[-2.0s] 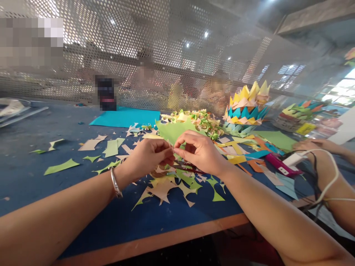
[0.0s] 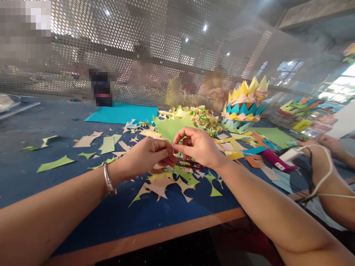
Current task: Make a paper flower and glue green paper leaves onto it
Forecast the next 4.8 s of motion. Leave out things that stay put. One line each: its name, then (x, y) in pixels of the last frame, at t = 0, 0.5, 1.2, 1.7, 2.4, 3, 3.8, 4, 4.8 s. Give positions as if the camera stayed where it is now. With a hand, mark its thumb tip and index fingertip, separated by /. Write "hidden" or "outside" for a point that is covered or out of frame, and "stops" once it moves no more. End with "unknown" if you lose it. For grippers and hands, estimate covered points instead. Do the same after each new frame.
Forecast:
small peach paper flower piece: (173, 149) (173, 148) (172, 146) (173, 146) (168, 140) (169, 136) (166, 133) (168, 135) (176, 145)
thin blue paintbrush: hidden hidden hidden hidden hidden hidden (186, 134) (185, 130) (199, 137)
left hand: (176, 152)/(176, 160) (177, 153)/(175, 157) (177, 151)/(175, 156) (177, 149)/(173, 159) (169, 138)/(168, 143) (171, 139)/(171, 143) (170, 137)/(169, 141) (172, 139)/(170, 143) (178, 143)/(177, 149)
right hand: (169, 150)/(176, 146) (172, 149)/(177, 143) (172, 145)/(174, 139) (171, 145)/(176, 145) (185, 149)/(189, 153) (190, 157)/(193, 160) (190, 146)/(196, 146) (187, 143)/(191, 140) (174, 143)/(179, 144)

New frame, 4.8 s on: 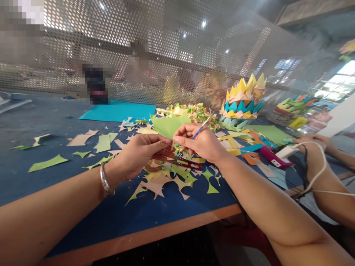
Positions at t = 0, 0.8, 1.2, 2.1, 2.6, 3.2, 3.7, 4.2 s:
thin blue paintbrush: (196, 134) (196, 135) (196, 134) (196, 135) (196, 135) (196, 136) (202, 131) (195, 131)
left hand: (174, 142)/(174, 147) (177, 153)/(174, 154) (175, 152)/(172, 153) (175, 153)/(173, 155) (178, 157)/(173, 161) (177, 153)/(172, 154) (174, 146)/(170, 141) (177, 145)/(172, 144)
right hand: (171, 141)/(176, 142) (173, 140)/(176, 143) (173, 141)/(175, 144) (169, 143)/(173, 144) (171, 143)/(175, 145) (169, 144)/(175, 147) (174, 131)/(178, 137) (181, 118)/(182, 126)

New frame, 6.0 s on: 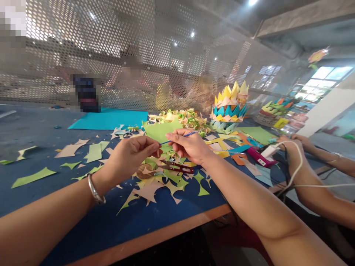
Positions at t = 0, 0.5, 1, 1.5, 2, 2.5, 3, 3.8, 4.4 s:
thin blue paintbrush: (182, 137) (181, 138) (181, 137) (178, 135) (174, 128) (175, 132) (174, 135) (178, 134) (178, 135)
left hand: (160, 145)/(159, 154) (164, 147)/(159, 155) (161, 146)/(159, 157) (161, 144)/(160, 154) (159, 141)/(158, 147) (157, 141)/(156, 150) (160, 143)/(157, 151) (160, 144)/(156, 146) (159, 144)/(156, 145)
right hand: (163, 136)/(170, 144) (162, 138)/(170, 146) (163, 135)/(169, 146) (163, 136)/(170, 148) (155, 150)/(162, 153) (154, 151)/(162, 154) (164, 131)/(168, 147) (163, 136)/(167, 146) (163, 137)/(168, 146)

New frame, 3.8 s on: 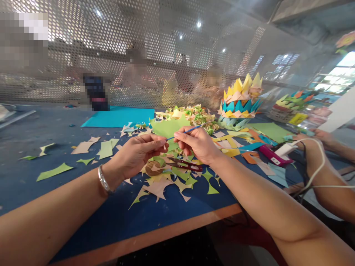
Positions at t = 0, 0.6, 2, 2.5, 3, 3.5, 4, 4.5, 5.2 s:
small peach paper flower piece: (166, 141) (167, 141) (166, 144) (166, 144) (167, 145) (165, 141) (159, 137) (166, 140) (164, 139)
thin blue paintbrush: (187, 132) (187, 132) (186, 134) (187, 134) (186, 133) (187, 131) (194, 125) (192, 129) (192, 133)
left hand: (169, 141)/(164, 144) (168, 141)/(164, 142) (168, 147)/(163, 142) (166, 145)/(161, 142) (170, 148)/(164, 145) (167, 141)/(158, 135) (158, 134)/(151, 130) (164, 137)/(157, 131) (167, 141)/(156, 129)
right hand: (172, 133)/(176, 143) (172, 134)/(177, 143) (174, 135)/(178, 143) (175, 137)/(179, 143) (173, 137)/(179, 144) (174, 135)/(179, 145) (184, 125)/(188, 134) (179, 130)/(185, 140) (177, 136)/(182, 145)

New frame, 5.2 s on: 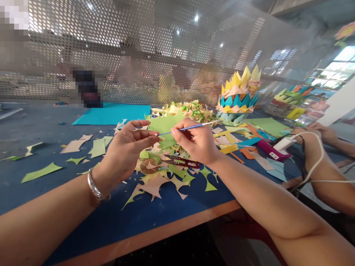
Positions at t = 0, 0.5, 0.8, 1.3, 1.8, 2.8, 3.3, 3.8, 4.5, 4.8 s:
small peach paper flower piece: (158, 136) (156, 135) (153, 134) (153, 135) (154, 135) (162, 143) (163, 142) (163, 141) (162, 138) (162, 137)
thin blue paintbrush: (187, 129) (187, 138) (185, 144) (186, 145) (188, 139) (170, 145) (171, 142) (172, 142) (174, 139) (174, 136)
left hand: (161, 138)/(149, 125) (158, 135)/(148, 125) (156, 134)/(145, 124) (155, 133)/(144, 125) (155, 134)/(146, 129) (163, 143)/(154, 133) (163, 141)/(154, 133) (162, 139)/(154, 132) (162, 137)/(151, 130) (161, 137)/(152, 130)
right hand: (172, 132)/(178, 141) (169, 137)/(169, 145) (167, 139)/(167, 146) (169, 141)/(169, 149) (174, 137)/(174, 144) (168, 144)/(166, 143) (168, 144)/(166, 143) (168, 144)/(166, 143) (165, 143)/(167, 142) (165, 142)/(168, 142)

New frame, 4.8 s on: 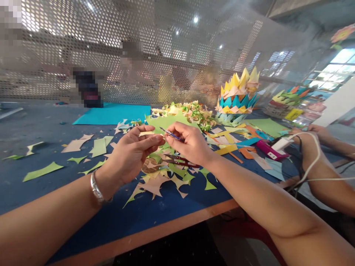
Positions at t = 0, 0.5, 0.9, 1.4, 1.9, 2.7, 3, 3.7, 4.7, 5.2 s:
thin blue paintbrush: (174, 136) (199, 128) (196, 129) (184, 132) (180, 138) stops
left hand: (162, 136)/(153, 130) (163, 136)/(152, 129) (168, 140)/(156, 130) (164, 139)/(152, 128) (164, 141)/(158, 137) (164, 143)/(161, 144) (164, 142)/(160, 144) (162, 139)/(159, 137) (163, 142)/(158, 139) (167, 145)/(160, 140)
right hand: (166, 141)/(169, 142) (202, 106)/(181, 131) (183, 114)/(178, 135) (166, 133)/(186, 144) (164, 143)/(163, 141) (165, 143)/(164, 143) stops

